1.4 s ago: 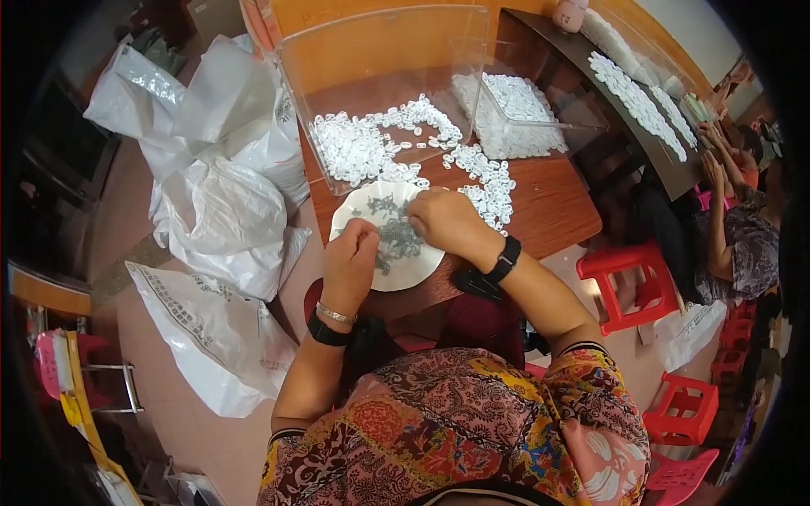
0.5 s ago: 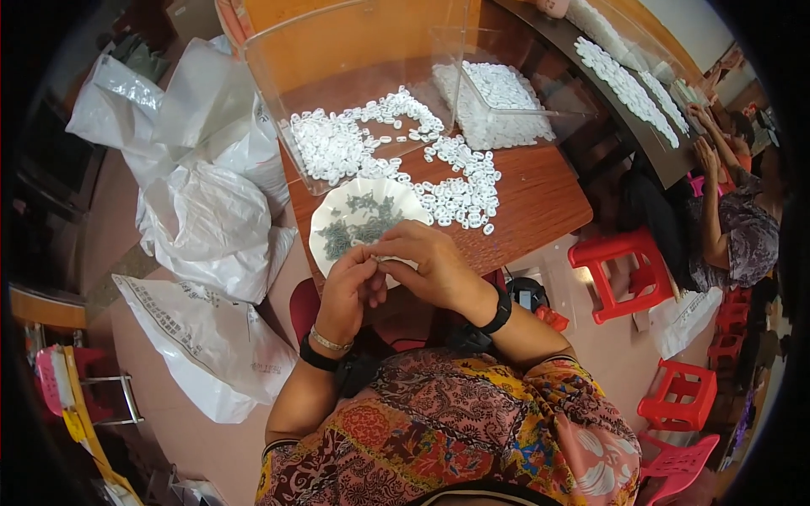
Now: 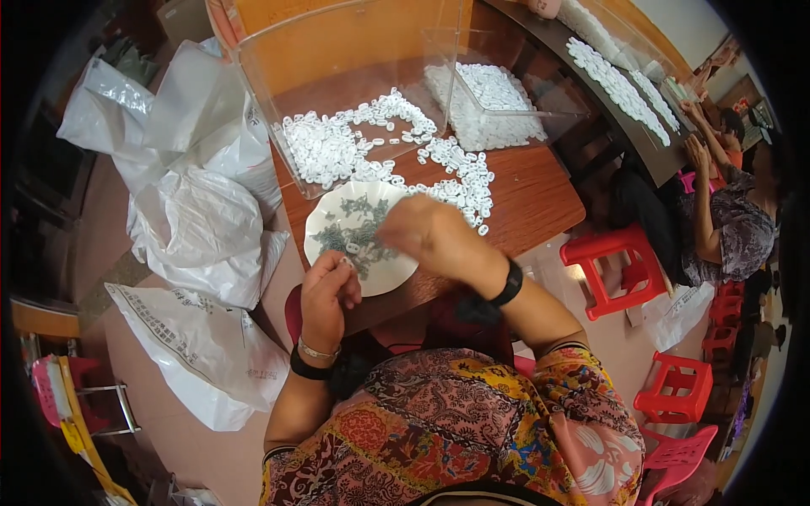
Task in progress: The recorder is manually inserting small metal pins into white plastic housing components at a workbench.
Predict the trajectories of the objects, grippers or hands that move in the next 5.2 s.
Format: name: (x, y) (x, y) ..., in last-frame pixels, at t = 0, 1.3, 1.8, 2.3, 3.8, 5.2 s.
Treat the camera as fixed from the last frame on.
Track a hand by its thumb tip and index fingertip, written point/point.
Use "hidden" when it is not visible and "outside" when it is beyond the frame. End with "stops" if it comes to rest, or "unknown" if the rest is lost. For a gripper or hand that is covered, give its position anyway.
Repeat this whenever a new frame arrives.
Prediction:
white plastic housing: (343, 261) (328, 255) (331, 257) (351, 250) (365, 255) (389, 233)
left hand: (342, 261)/(352, 268) (328, 256)/(334, 269) (332, 258)/(338, 272) (350, 252)/(354, 264) (364, 261)/(368, 264) (388, 237)/(391, 246)
right hand: (395, 242)/(387, 232) (366, 216)/(370, 215) (373, 218)/(370, 213) (382, 228)/(374, 225) (373, 255)/(364, 246) (403, 230)/(406, 233)

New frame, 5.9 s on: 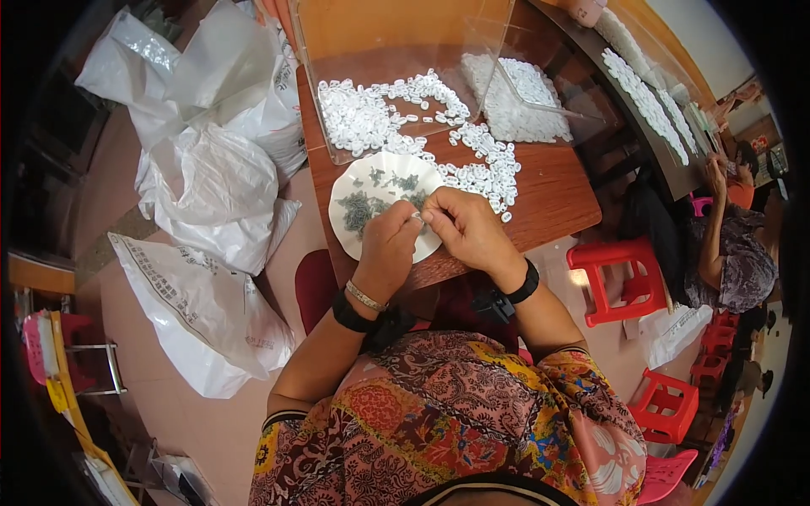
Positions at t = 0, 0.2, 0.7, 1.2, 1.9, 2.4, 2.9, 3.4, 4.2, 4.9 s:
white plastic housing: (416, 215) (413, 213) (412, 216) (405, 234) (348, 210) (344, 206) (380, 208) (390, 213) (396, 219) (396, 220)
white oval plastic cover: hidden hidden hidden hidden hidden hidden (398, 202) (407, 218) (408, 213) (422, 207)
left hand: (417, 218)/(413, 229) (412, 218)/(411, 228) (412, 222)/(410, 231) (407, 238)/(408, 246) (343, 213)/(352, 218) (341, 208)/(350, 215) (374, 213)/(387, 214) (384, 214)/(398, 220) (391, 219)/(404, 224) (392, 222)/(402, 228)
right hand: (429, 213)/(434, 215) (427, 216)/(430, 217) (423, 215)/(426, 218) (415, 234)/(426, 235) (448, 200)/(444, 194) (383, 219)/(385, 209) (403, 200)/(394, 192) (414, 226)/(403, 211) (416, 217)/(413, 208) (432, 209)/(426, 201)

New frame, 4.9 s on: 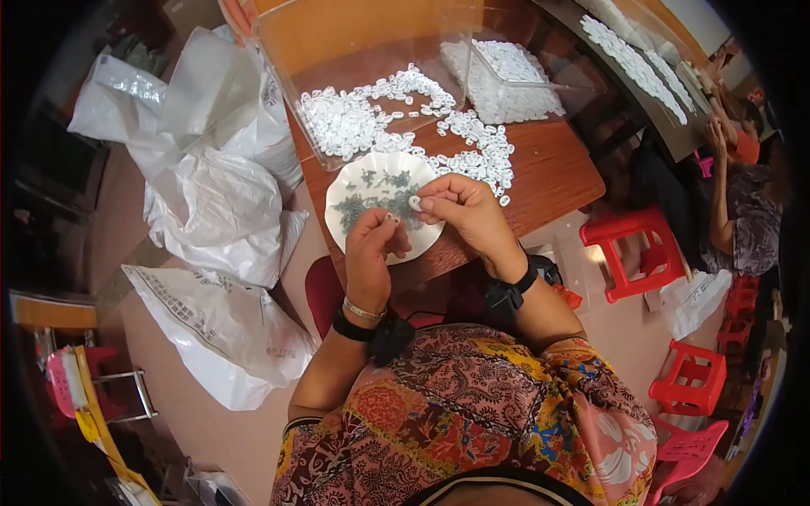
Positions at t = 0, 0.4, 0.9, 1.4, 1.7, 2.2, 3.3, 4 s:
white plastic housing: (391, 218) (404, 219) (403, 220) (405, 219) (404, 222) (408, 229) hidden hidden
white oval plastic cover: (415, 202) (411, 208) (408, 213) (407, 216) (405, 219) (409, 227) hidden hidden
left hand: (388, 220)/(398, 225) (400, 222)/(406, 232) (404, 225)/(408, 234) (398, 220)/(408, 231) (397, 221)/(409, 231) (394, 222)/(410, 231) (380, 227)/(399, 235) (357, 262)/(383, 248)
right hand: (425, 203)/(419, 196) (422, 206)/(416, 199) (419, 217)/(413, 210) (413, 233)/(406, 211) (411, 237)/(403, 210) (408, 235)/(400, 216) (398, 240)/(392, 223) (521, 30)/(529, 6)

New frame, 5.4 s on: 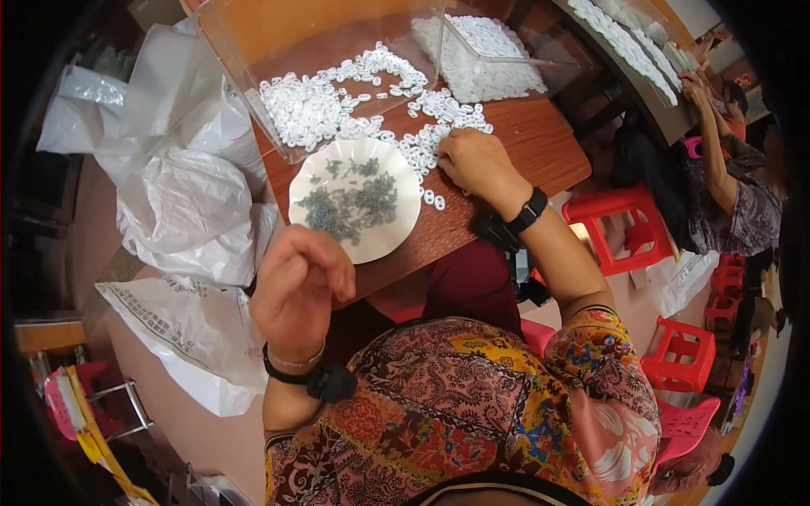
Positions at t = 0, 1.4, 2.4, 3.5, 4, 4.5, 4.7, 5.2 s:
white plastic housing: hidden hidden (320, 240) (313, 241) (293, 235) (305, 238) (312, 237) (328, 237)
left hand: (289, 263)/(325, 264) (386, 256)/(384, 259) (322, 243)/(329, 253) (305, 238)/(314, 248) (289, 236)/(301, 244) (302, 239)/(311, 246) (310, 240)/(317, 249) (329, 240)/(338, 246)
right hand: (445, 158)/(449, 159) (389, 246)/(387, 239) (340, 242)/(328, 235) (327, 247)/(316, 235) (337, 224)/(330, 213) (356, 198)/(364, 193) (358, 199)/(369, 196) (356, 206)/(360, 213)

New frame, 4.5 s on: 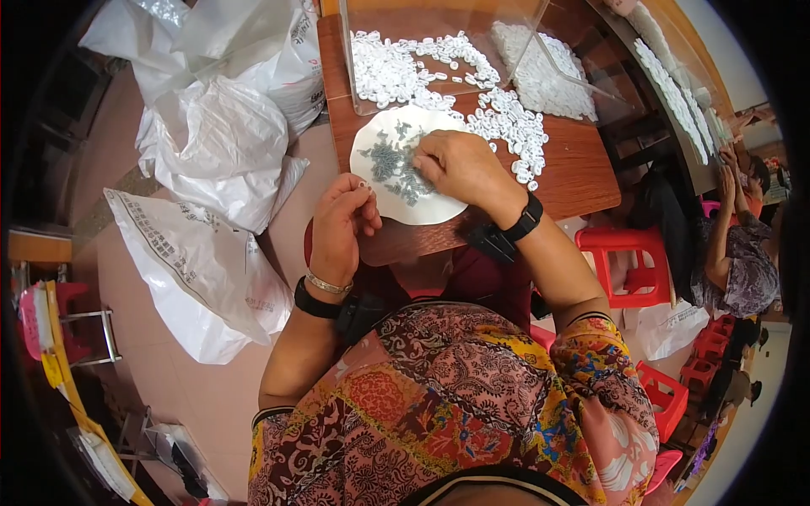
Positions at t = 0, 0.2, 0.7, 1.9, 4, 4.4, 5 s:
white plastic housing: (363, 186) (371, 188) (389, 191) (395, 150) (380, 183) (388, 183) (367, 179)
left hand: (360, 186)/(367, 196) (368, 190)/(373, 201) (390, 194)/(396, 202) (399, 151)/(397, 155) (380, 181)/(379, 192) (388, 180)/(386, 190) (367, 174)/(365, 186)

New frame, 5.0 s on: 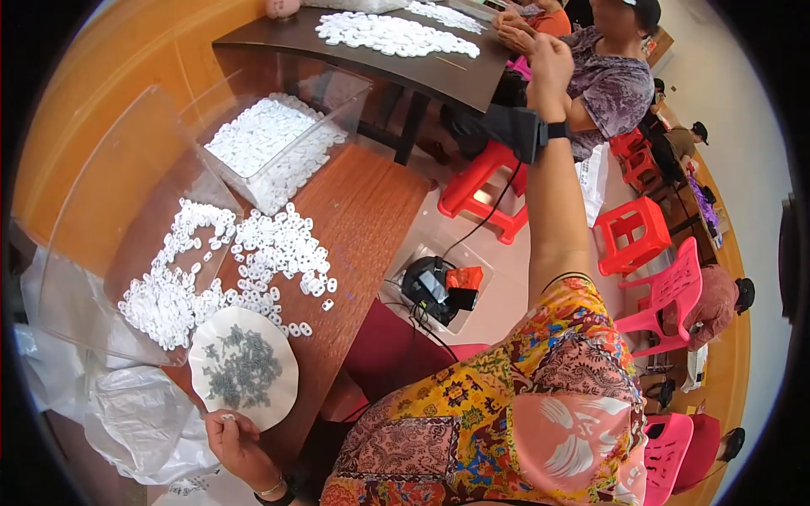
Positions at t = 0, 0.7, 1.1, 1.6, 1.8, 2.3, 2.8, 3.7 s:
white plastic housing: (228, 417) (257, 362) (264, 370) (263, 377) (267, 378) (271, 384) (259, 368) (256, 385)
left hand: (224, 416)/(232, 420) (257, 365)/(265, 368) (265, 376)/(273, 381) (265, 384)/(272, 387) (270, 382)/(273, 386) (275, 392)/(277, 395) (262, 375)/(269, 381) (260, 390)/(268, 395)
right hand: (536, 35)/(529, 36) (265, 350)/(264, 350) (264, 360)/(265, 354) (264, 373)/(264, 367) (267, 376)/(268, 367) (273, 383)/(276, 375) (256, 360)/(265, 361) (247, 327)/(250, 323)

